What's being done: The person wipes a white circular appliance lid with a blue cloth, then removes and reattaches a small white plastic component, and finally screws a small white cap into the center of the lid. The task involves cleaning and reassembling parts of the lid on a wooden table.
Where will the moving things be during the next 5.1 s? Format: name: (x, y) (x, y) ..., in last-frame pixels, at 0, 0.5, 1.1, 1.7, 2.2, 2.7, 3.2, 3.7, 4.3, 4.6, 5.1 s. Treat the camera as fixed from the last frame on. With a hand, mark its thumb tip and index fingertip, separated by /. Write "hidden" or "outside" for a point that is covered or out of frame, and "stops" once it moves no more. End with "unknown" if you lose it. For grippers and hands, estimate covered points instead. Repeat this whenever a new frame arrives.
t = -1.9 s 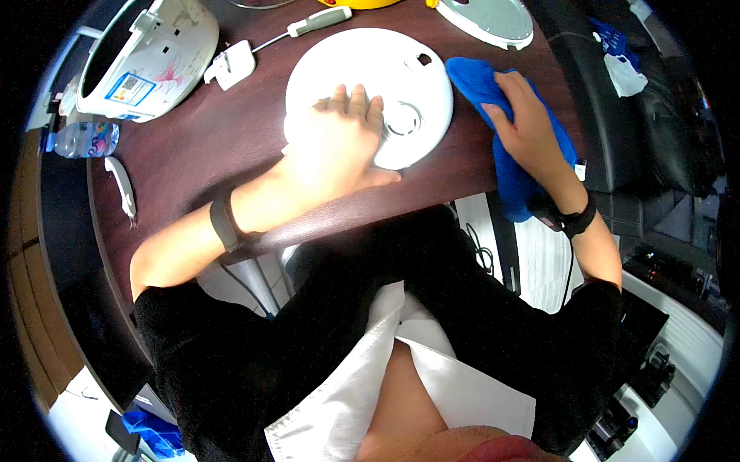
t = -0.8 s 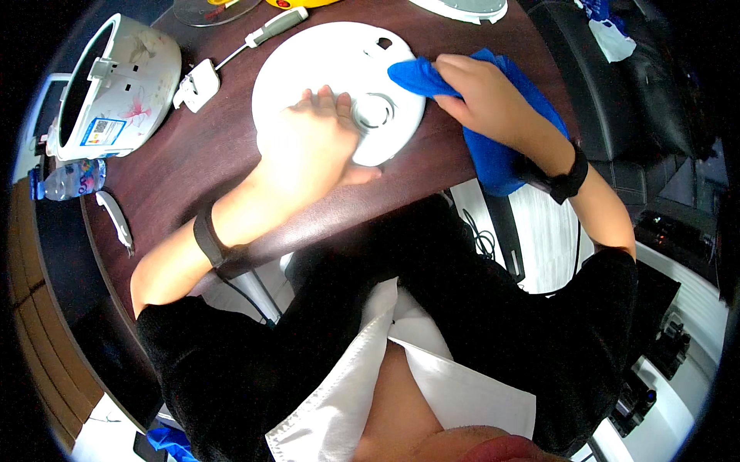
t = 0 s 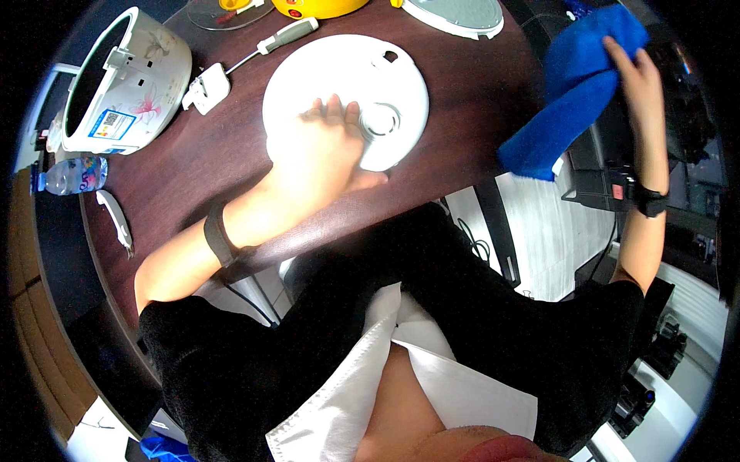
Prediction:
blue cloth: (575, 90) (495, 23) (468, 56) (470, 53) (471, 53) (475, 54) (468, 55) stops
left hand: (368, 179)/(346, 105) (366, 184)/(330, 115) (372, 182)/(338, 111) (368, 184)/(336, 113) unknown
right hand: (608, 43)/(609, 46) (500, 55)/(506, 32) (421, 112)/(419, 85) (424, 96)/(423, 77) (419, 98)/(423, 81) (428, 101)/(425, 83) (421, 105)/(419, 83) (419, 101)/(416, 77) (417, 104)/(414, 80) (418, 101)/(415, 78) (417, 110)/(422, 87)

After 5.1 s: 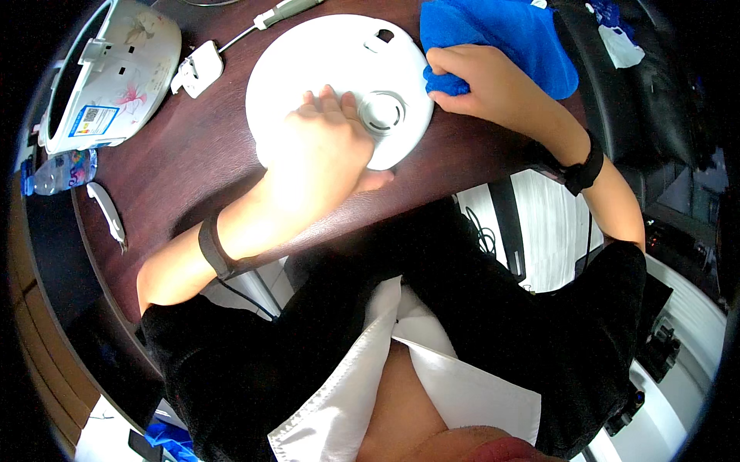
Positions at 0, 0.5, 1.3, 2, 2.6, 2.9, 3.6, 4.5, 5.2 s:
blue cloth: (496, 45) (496, 48) (499, 50) (498, 49) (496, 53) (494, 56) (495, 60) (502, 58) (490, 77)
left hand: (372, 178)/(338, 96) (372, 179)/(339, 98) (374, 180)/(340, 95) (372, 179)/(341, 97) (374, 180)/(338, 99) (374, 180)/(339, 98) (378, 178)/(342, 95) (375, 137)/(400, 95) (385, 124)/(396, 84)
right hand: (433, 95)/(440, 71) (435, 89)/(450, 65) (433, 89)/(453, 69) (432, 82)/(453, 66) (442, 106)/(441, 88) (434, 115)/(428, 97) (420, 126)/(410, 110) (461, 78)/(472, 54) (414, 142)/(417, 122)

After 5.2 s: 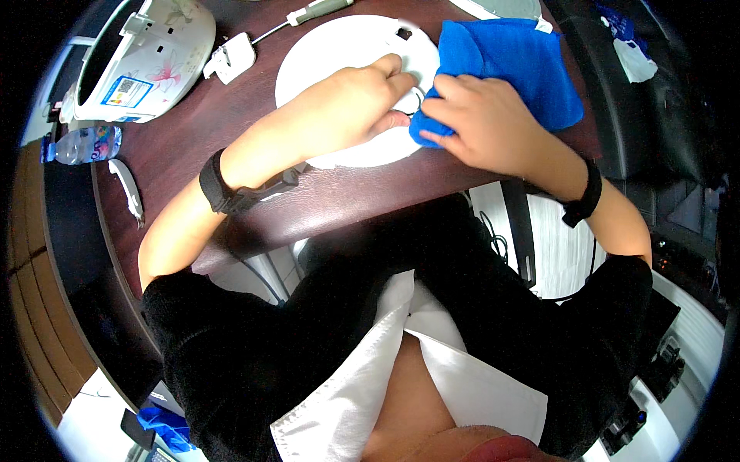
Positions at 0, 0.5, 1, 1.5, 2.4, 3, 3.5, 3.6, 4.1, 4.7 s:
blue cloth: (502, 79) (495, 87) (519, 74) (535, 68) (496, 80) (522, 70) (509, 79) (500, 84) (484, 95) (493, 83)
left hand: (404, 116)/(415, 81) (401, 118)/(415, 81) (394, 116)/(421, 83) (359, 99)/(399, 33) (394, 87)/(397, 23) (394, 94)/(390, 26) (384, 94)/(393, 31) (377, 89)/(395, 30) (380, 93)/(374, 27) (380, 109)/(371, 37)
right hand: (430, 136)/(433, 117) (413, 158)/(420, 136) (450, 80)/(466, 67) (466, 63)/(481, 51) (417, 152)/(410, 130) (450, 90)/(454, 68) (425, 110)/(434, 82) (409, 133)/(407, 101) (389, 153)/(380, 130) (416, 131)/(411, 110)

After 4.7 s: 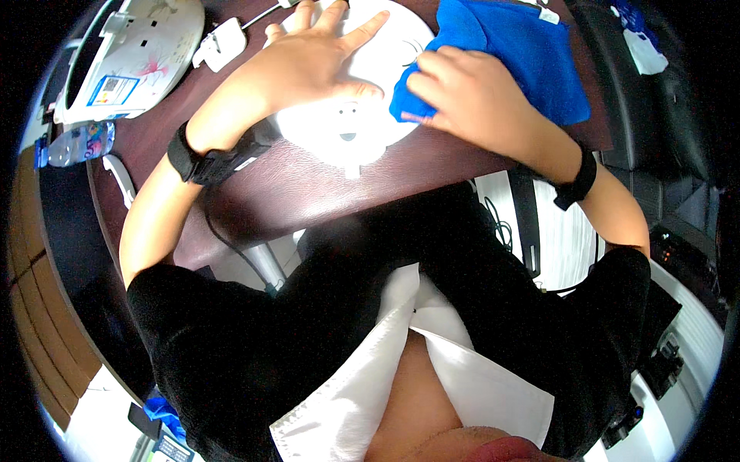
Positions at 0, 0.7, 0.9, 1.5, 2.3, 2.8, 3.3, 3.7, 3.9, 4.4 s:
white round appliance lid: (350, 79) (350, 79) (356, 78) (340, 96) (244, 132) (191, 156) (174, 166) (155, 179) stops
blue cloth: (502, 65) (496, 72) (536, 58) (637, 69) (583, 31) (491, 25) (509, 32) (460, 28) stops
left hand: (378, 92)/(368, 16) (379, 95)/(371, 17) (374, 93)/(384, 20) (353, 113)/(339, 18) (233, 153)/(192, 95) (182, 169)/(143, 135) (157, 177)/(139, 143) (219, 192)/(201, 146) (234, 186)/(208, 138) (129, 172)/(118, 175)
right hand: (417, 114)/(412, 92) (427, 111)/(439, 90) (462, 58)/(479, 46) unknown

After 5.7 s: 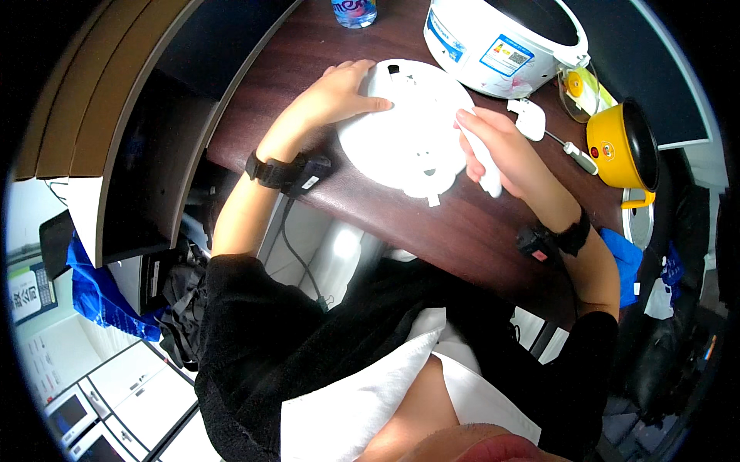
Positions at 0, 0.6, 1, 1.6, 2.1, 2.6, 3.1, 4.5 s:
white round appliance lid: (406, 125) (419, 136) (420, 136) (440, 151) (479, 163) (490, 168) (494, 169) (433, 151)
white plastic lid handle: (481, 155) (445, 150) (449, 148) (505, 186) (514, 164) (531, 177) (530, 188) (468, 159)
left hand: (387, 105)/(367, 65) (397, 122)/(375, 75) (404, 110)/(378, 79) (460, 79)/(454, 74) (525, 104)/(498, 78) (544, 177)/(524, 93) (549, 132)/(529, 101) (436, 92)/(415, 91)
right hand: (459, 111)/(454, 132) (417, 104)/(421, 128) (423, 104)/(422, 123) (507, 143)/(492, 172) (530, 170)/(504, 193) (550, 189)/(519, 200) (555, 194)/(525, 217) (507, 200)/(511, 184)

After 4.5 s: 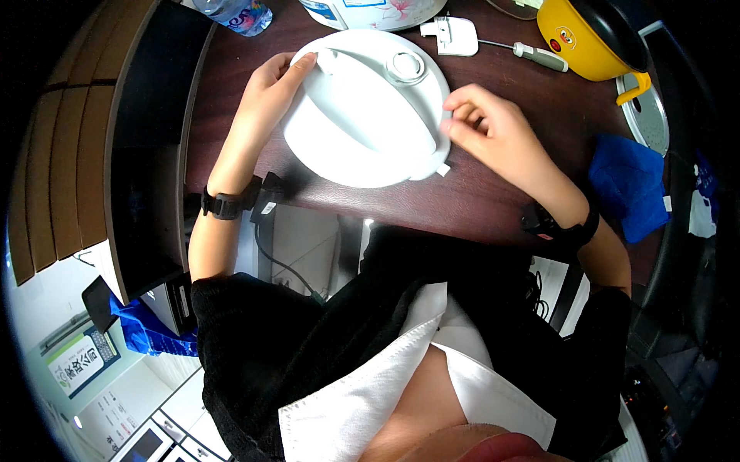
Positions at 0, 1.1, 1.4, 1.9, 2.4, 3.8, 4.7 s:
white round appliance lid: (365, 109) (397, 128) (399, 129) (403, 124) (396, 125) (429, 106) (468, 101)
white plastic lid handle: (377, 104) (403, 124) (414, 132) (411, 123) (408, 121) (422, 138) (457, 141)
left hand: (315, 59)/(312, 64) (347, 98)/(325, 86) (422, 144)/(408, 112) (413, 134)/(392, 119) (410, 132)/(383, 123) (429, 162)/(388, 141) (456, 176)/(411, 140)
right hand: (440, 130)/(443, 110) (479, 159)/(492, 147) (470, 148)/(491, 163) (456, 117)/(472, 147) (438, 119)/(460, 108) (468, 106)/(480, 78) (491, 87)/(492, 55)

